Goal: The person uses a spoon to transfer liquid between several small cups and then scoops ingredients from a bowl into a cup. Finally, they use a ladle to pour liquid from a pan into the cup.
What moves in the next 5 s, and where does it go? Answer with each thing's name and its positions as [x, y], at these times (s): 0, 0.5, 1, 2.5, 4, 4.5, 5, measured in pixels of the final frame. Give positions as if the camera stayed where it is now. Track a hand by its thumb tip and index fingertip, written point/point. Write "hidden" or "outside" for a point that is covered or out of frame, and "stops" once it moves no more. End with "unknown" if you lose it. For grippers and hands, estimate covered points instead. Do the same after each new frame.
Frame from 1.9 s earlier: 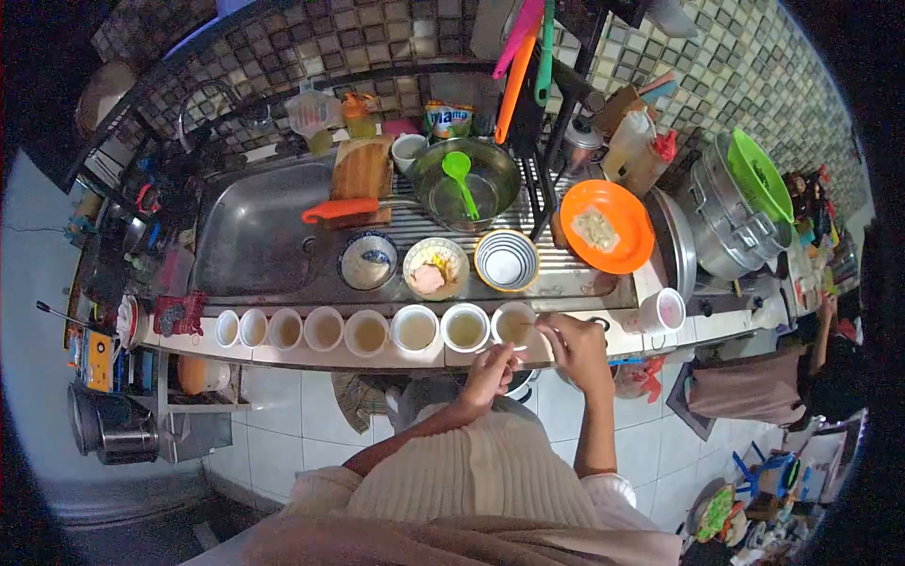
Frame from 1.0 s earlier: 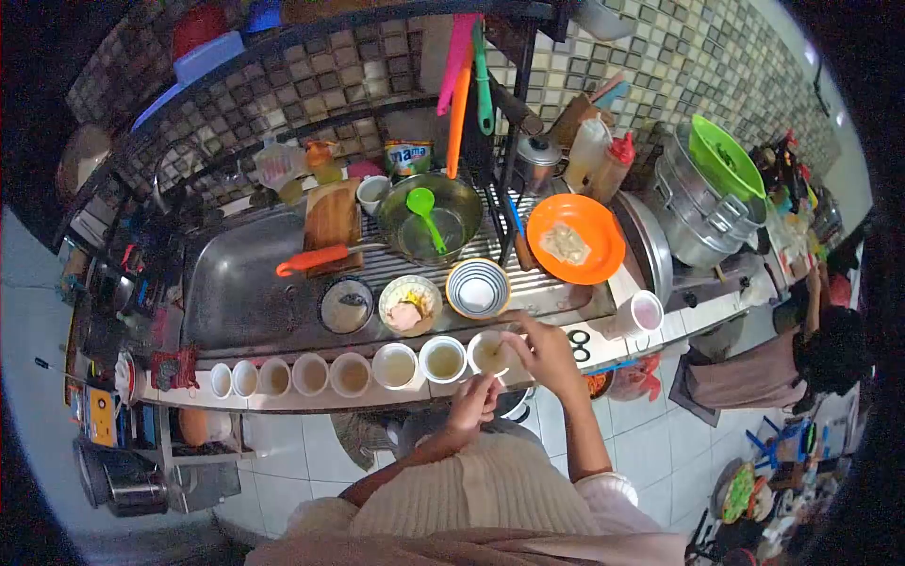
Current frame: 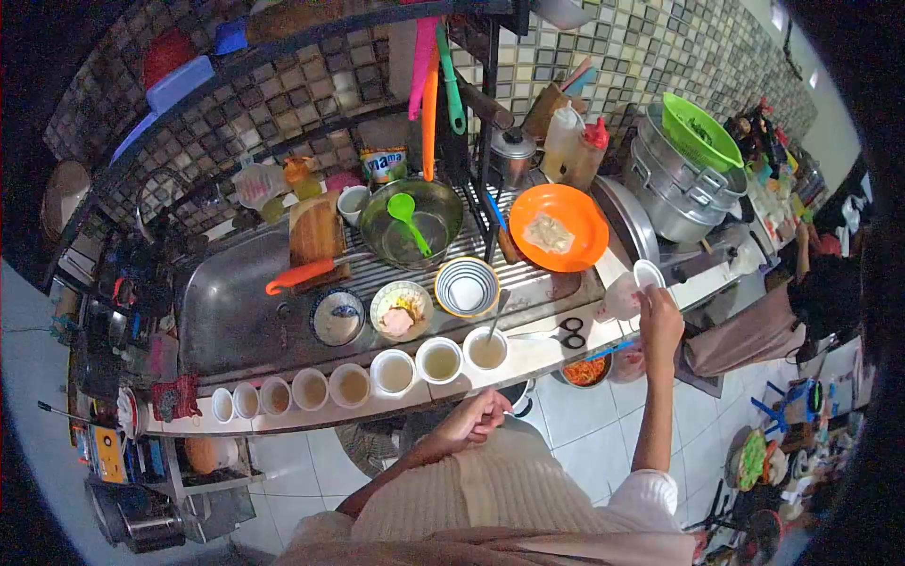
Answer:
white plastic cup: [646, 279] [446, 375] [255, 422] [217, 400] [222, 408] [223, 402] [307, 375]
metal spoon: [496, 316] [496, 316] [490, 317] [409, 274] [418, 295] [419, 286] [351, 281]
left hand: [491, 388]/[509, 412] [448, 430]/[455, 364] [292, 432]/[264, 405] [243, 403]/[209, 389] [248, 417]/[213, 395] [251, 415]/[220, 390] [320, 404]/[305, 368]
right hand: [644, 298]/[648, 293] [468, 404]/[472, 391] [512, 294]/[516, 286] [443, 254]/[439, 258] [456, 259]/[455, 267] [466, 249]/[461, 257] [420, 229]/[414, 240]

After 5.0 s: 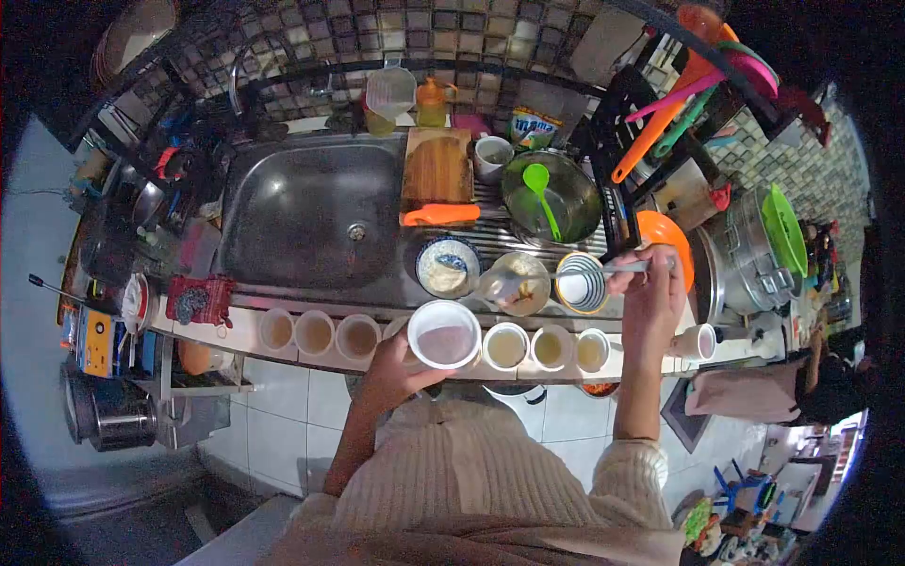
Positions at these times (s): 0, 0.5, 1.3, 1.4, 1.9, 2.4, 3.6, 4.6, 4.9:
white plastic cup: [443, 335] [458, 356] [496, 362] [502, 361] [492, 352] [487, 361] [490, 367] [527, 366] [506, 363]
metal spoon: [587, 270] [489, 354] [528, 366] [557, 358] [580, 273] [544, 270] [577, 269] [578, 358] [511, 341]
left hand: [450, 372]/[435, 324] [460, 377]/[449, 326] [489, 385]/[484, 334] [497, 385]/[492, 333] [492, 381]/[471, 336] [495, 391]/[464, 347] [504, 400]/[477, 356] [542, 389]/[524, 343] [534, 385]/[507, 346]
right hand: [662, 253]/[643, 254] [533, 405]/[536, 391] [559, 386]/[564, 377] [583, 376]/[591, 369] [617, 259]/[613, 256] [562, 261]/[557, 257] [628, 242]/[617, 244] [624, 307]/[603, 306] [568, 221]/[574, 218]

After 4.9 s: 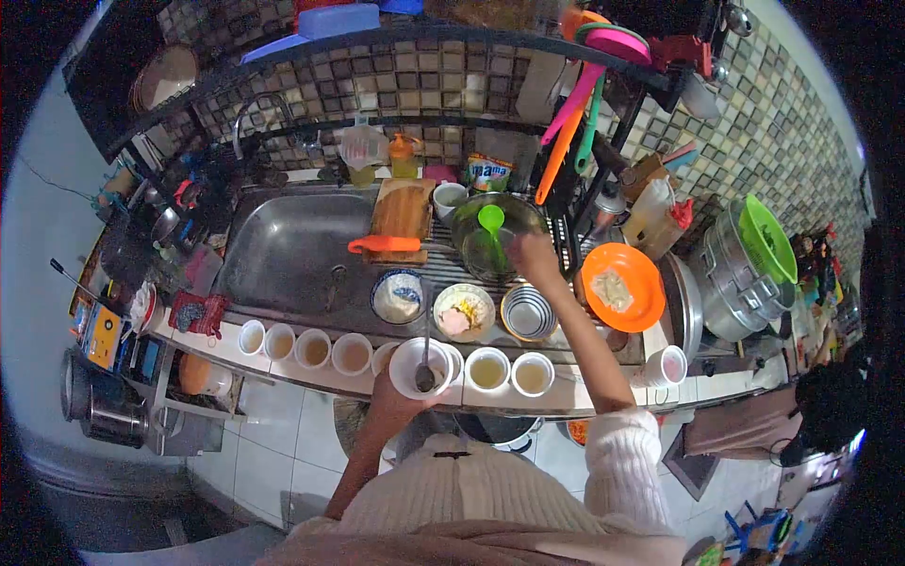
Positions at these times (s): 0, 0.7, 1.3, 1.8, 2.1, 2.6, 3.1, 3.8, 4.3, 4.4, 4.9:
white plastic cup: [421, 368] [418, 330] [435, 291] [456, 266] [464, 257] [455, 251] [446, 252] [455, 259] [463, 254] [464, 252] [453, 252]
metal spoon: [427, 348] [426, 302] [444, 260] [465, 229] [479, 207] [461, 239] [460, 219] [469, 224] [478, 201] [479, 198] [462, 223]
green plastic ladle: [493, 229] [504, 233] [509, 235] [507, 229] [497, 235] [490, 218] [510, 243] [515, 235] [488, 234] [480, 230] [520, 209]
left hand: [448, 392]/[425, 354] [444, 356]/[421, 319] [457, 314]/[441, 285] [470, 287]/[448, 259] [481, 281]/[461, 249] [472, 274]/[450, 240] [464, 274]/[444, 243] [466, 281]/[451, 251] [478, 278]/[459, 243] [480, 275]/[458, 240] [470, 273]/[446, 240]
right hand: [508, 250]/[516, 248] [519, 235]/[526, 233] [541, 224]/[538, 227] [551, 213]/[543, 217] [537, 230]/[533, 230] [528, 265]/[526, 254] [526, 256]/[526, 249] [552, 229]/[546, 230] [522, 261]/[519, 248] [517, 278]/[510, 265] [558, 261]/[557, 247]

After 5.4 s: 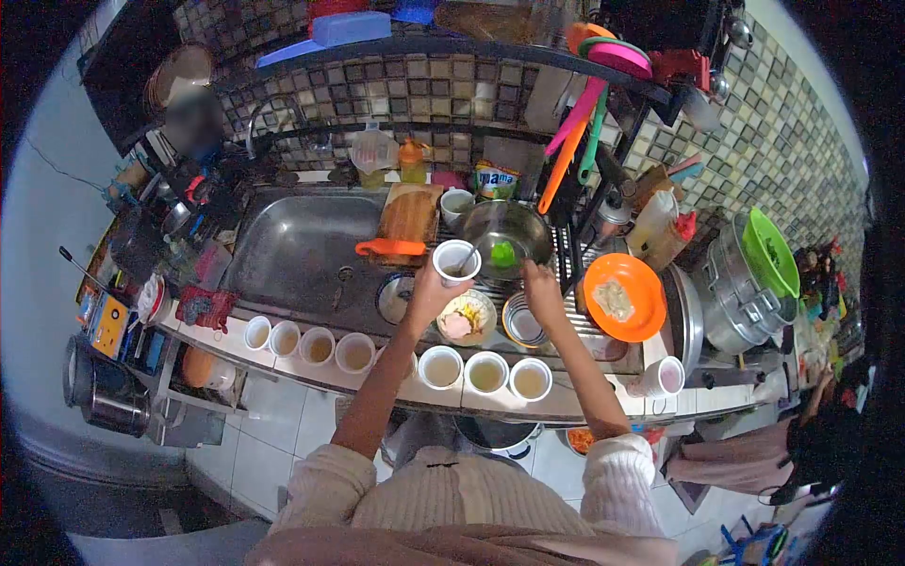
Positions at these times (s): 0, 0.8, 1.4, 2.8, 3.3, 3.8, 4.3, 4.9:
white plastic cup: [455, 262] [457, 262] [457, 260] [459, 264] [463, 254] [434, 266] [391, 321] [327, 370]
metal spoon: [472, 246] [474, 233] [477, 213] [473, 231] [470, 239] [444, 227] [405, 279] [293, 368]
green plastic ladle: [509, 258] [515, 242] [471, 239] [509, 242] [481, 224] [512, 252] [502, 236] [502, 236]
left hand: [472, 283]/[453, 248] [469, 281]/[446, 254] [472, 279]/[447, 248] [470, 284]/[449, 256] [478, 275]/[456, 246] [453, 283]/[427, 253] [420, 345]/[400, 301] [339, 394]/[337, 348]
right hand: [527, 273]/[526, 262] [546, 239]/[544, 240] [507, 297]/[499, 279] [550, 240]/[547, 241] [517, 284]/[511, 265] [543, 263]/[543, 256] [431, 268]/[438, 247] [288, 376]/[294, 368]

